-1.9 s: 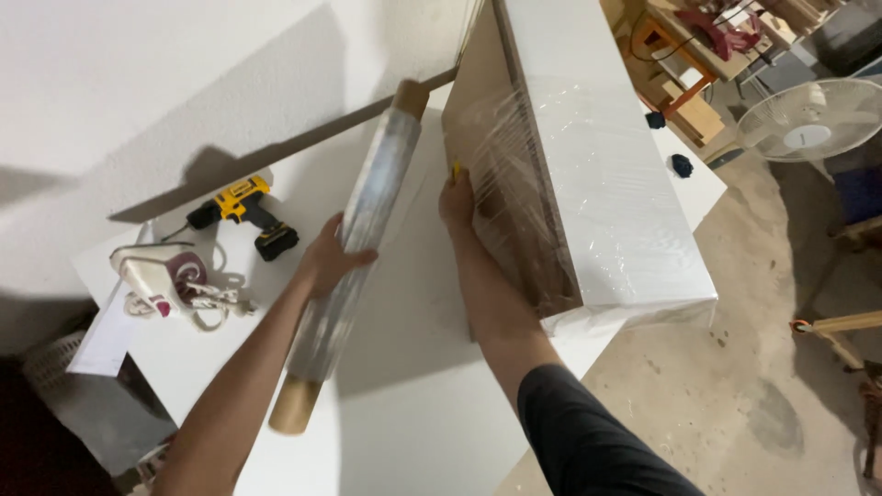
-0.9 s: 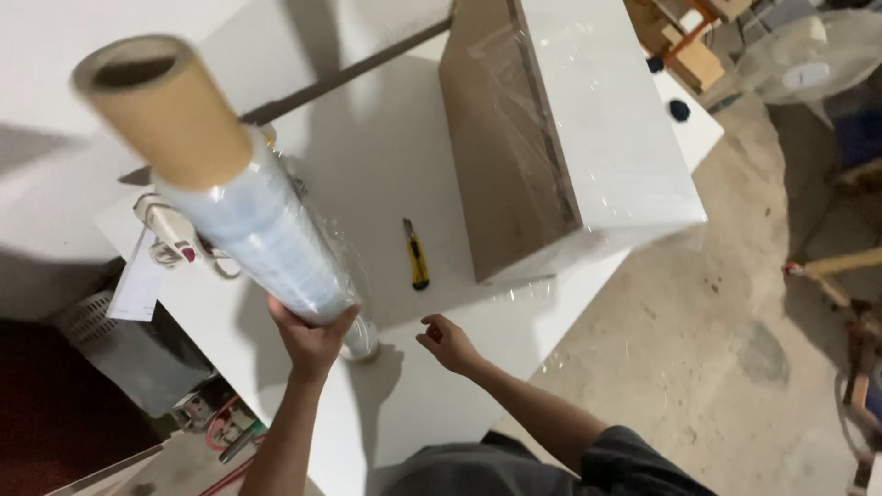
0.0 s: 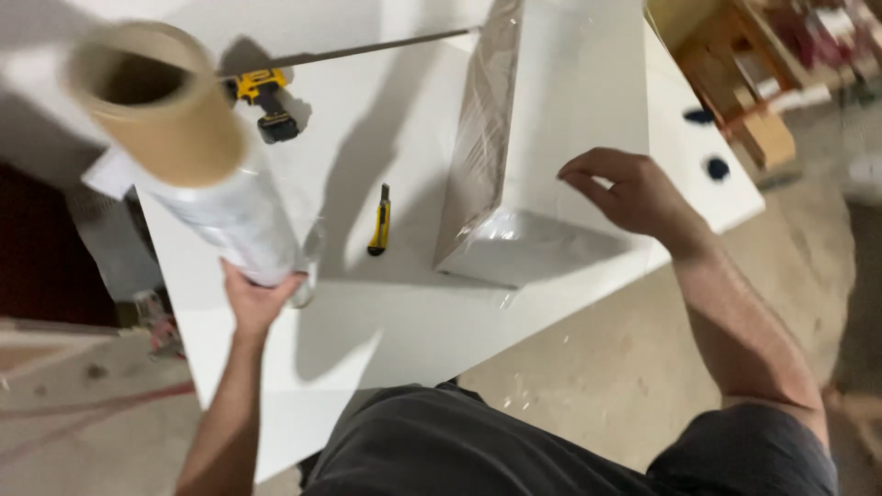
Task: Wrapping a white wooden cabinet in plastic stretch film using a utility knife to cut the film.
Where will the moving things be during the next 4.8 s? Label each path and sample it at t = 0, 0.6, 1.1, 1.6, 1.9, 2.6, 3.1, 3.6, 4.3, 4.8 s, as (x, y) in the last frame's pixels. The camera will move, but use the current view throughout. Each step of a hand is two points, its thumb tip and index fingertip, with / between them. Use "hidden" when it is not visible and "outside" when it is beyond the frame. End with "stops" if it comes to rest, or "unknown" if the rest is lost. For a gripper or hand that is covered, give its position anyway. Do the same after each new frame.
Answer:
roll of clear stretch film: (227, 209) (231, 219) (241, 219) (251, 240) stops
left hand: (302, 277)/(246, 247) (312, 267)/(249, 259) (319, 268)/(258, 259) (464, 164)/(484, 177) (485, 159)/(480, 168) (492, 194)/(488, 196) (486, 191)/(493, 174) (505, 115)/(498, 99) (520, 17)/(516, 17) (512, 158)/(504, 123)
right hand: (563, 183)/(555, 179) outside (480, 8)/(477, 11) outside (483, 2)/(485, 2) (514, 42)/(504, 40) (503, 48)/(520, 17) outside outside/(573, 15) (555, 10)/(579, 29)

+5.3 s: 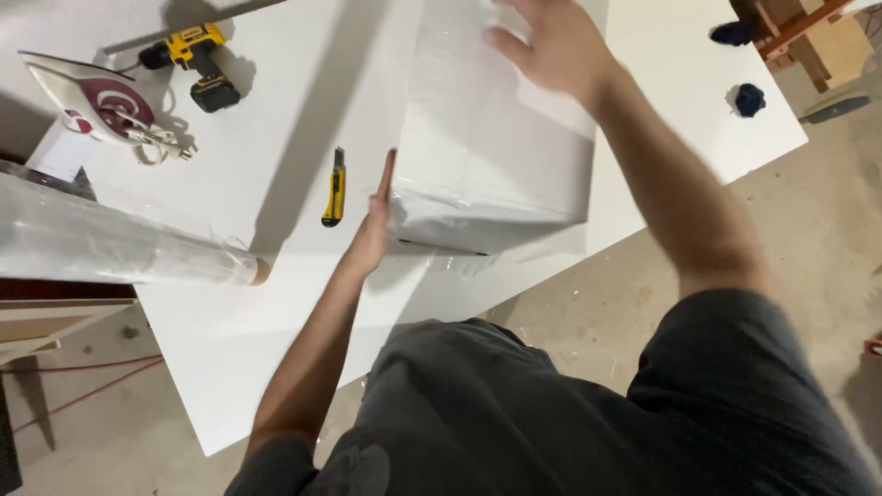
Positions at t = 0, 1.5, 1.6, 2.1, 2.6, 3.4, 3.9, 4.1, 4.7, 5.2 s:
left hand: (367, 193)/(389, 152) (409, 234)/(378, 221) (404, 215)/(361, 190) (372, 205)/(399, 204) (537, 235)/(562, 225) (416, 265)/(422, 256) (371, 211)/(372, 199) (390, 215)/(392, 215) (429, 241)/(430, 234) (391, 254)/(387, 244)
right hand: (507, 46)/(511, 11) (537, 236)/(590, 244) (562, 227)/(590, 233) (580, 250)/(570, 240) (568, 256)/(574, 259) (533, 242)/(520, 230) (429, 218)/(409, 210) (423, 203)/(406, 194) (404, 201)/(386, 194) (495, 287)/(498, 279)

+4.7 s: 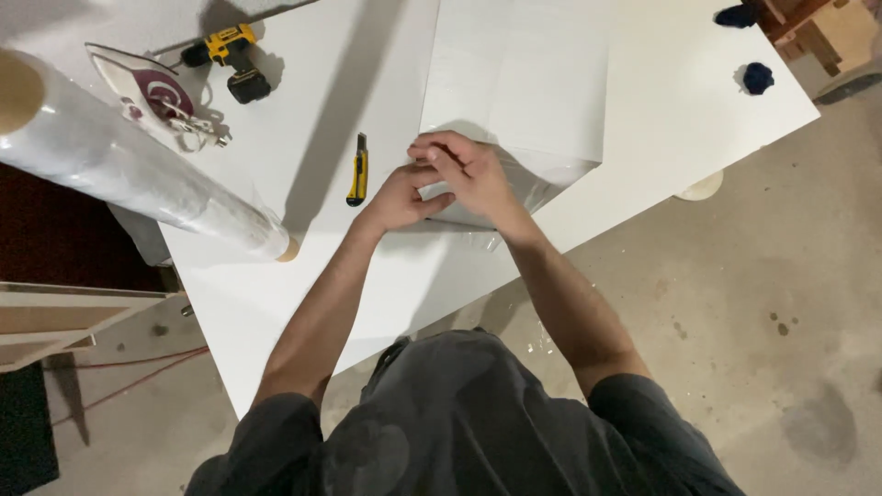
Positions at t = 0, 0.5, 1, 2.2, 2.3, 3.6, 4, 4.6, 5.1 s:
left hand: (452, 197)/(454, 189) (414, 231)/(410, 222) (440, 233)/(436, 224) (434, 234)/(432, 233) (437, 236)/(434, 234) (431, 231)/(428, 235) (433, 229)/(437, 231) (410, 237)/(412, 234) (420, 230)/(427, 224)
right hand: (432, 150)/(415, 145) (514, 261)/(516, 255) (479, 243)/(479, 232) (495, 240)/(494, 237) (495, 237)/(494, 234) (435, 251)/(429, 239) (423, 244)/(429, 245) (433, 244)/(423, 230) (464, 258)/(461, 251)

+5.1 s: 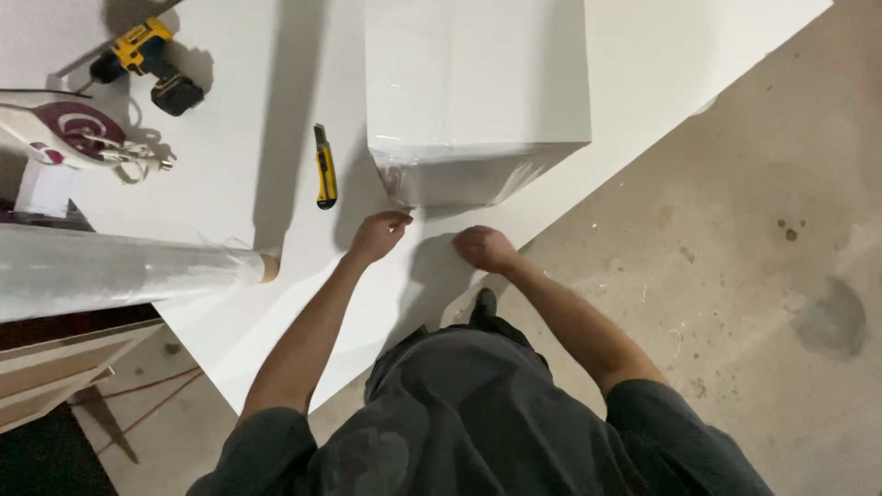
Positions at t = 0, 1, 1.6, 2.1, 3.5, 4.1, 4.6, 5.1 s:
roll of clear stretch film: (103, 269) (103, 269) (103, 269) (103, 269) (747, 190) outside outside outside
yellow utility knife: (325, 168) (325, 168) (323, 171) (355, 238) (751, 232) (853, 28) outside outside
left hand: (403, 224)/(410, 215) (430, 215)/(423, 200) (342, 204)/(334, 206) (368, 252)/(375, 249) (693, 283)/(662, 228) outside outside outside
right hand: (455, 245)/(451, 238) (506, 202)/(502, 181) (473, 284)/(469, 283) (389, 261)/(399, 254) (690, 240)/(680, 243) (771, 73)/(782, 63) outside outside

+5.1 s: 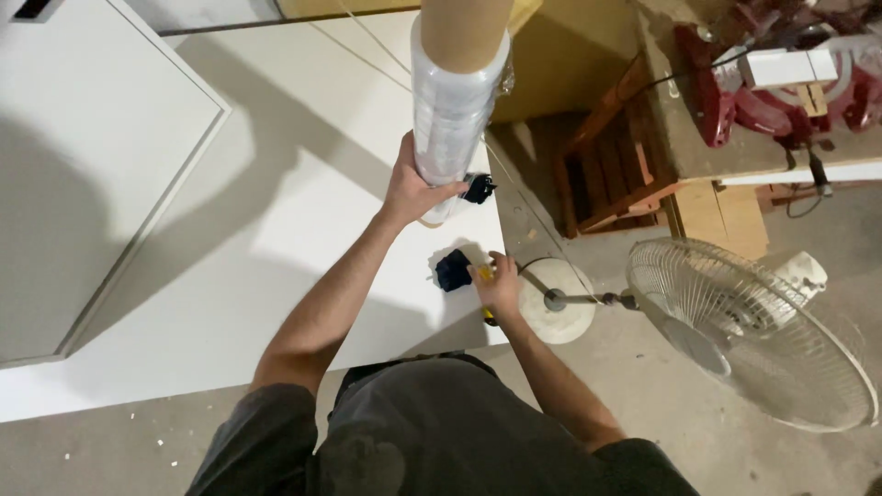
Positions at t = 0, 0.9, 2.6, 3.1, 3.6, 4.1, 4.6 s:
roll of clear stretch film: (452, 124) (472, 97) (487, 174) stops
white wooden cabinet: (90, 179) (90, 179) (27, 141) outside outside outside outside
left hand: (466, 189)/(425, 126) (473, 185)/(431, 122) outside outside outside outside outside
right hand: (468, 267)/(489, 252) (431, 230)/(446, 208) outside unknown

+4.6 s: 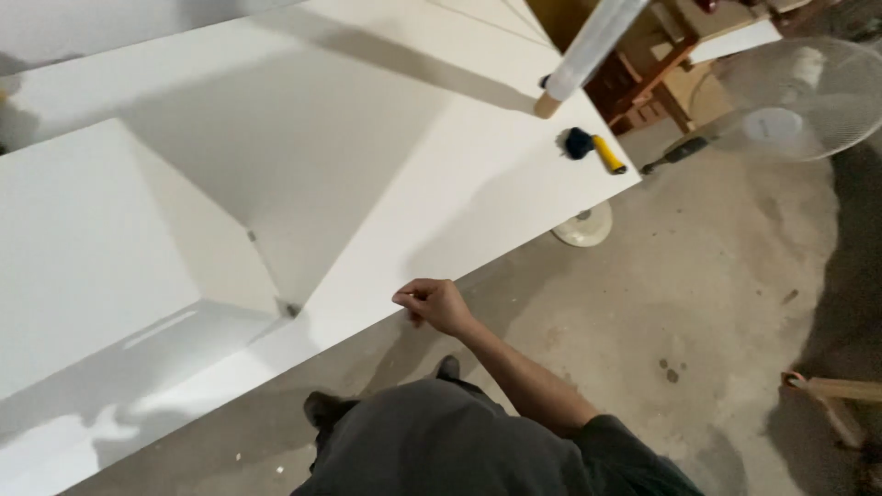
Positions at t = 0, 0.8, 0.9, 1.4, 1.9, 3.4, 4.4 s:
roll of clear stretch film: (595, 39) (618, 0) (615, 7) (522, 37) (466, 120) (432, 246) (436, 245)
left hand: (199, 468)/(210, 466) (498, 196)/(499, 200) (501, 188)/(504, 188) (543, 140)/(524, 124) (484, 228)/(442, 197) (368, 283)/(358, 247) (381, 229)/(379, 232)
right hand: (394, 299)/(397, 301) outside outside (584, 21)/outside (514, 63)/(503, 57) (504, 165)/(501, 162) (496, 172)/(493, 168)

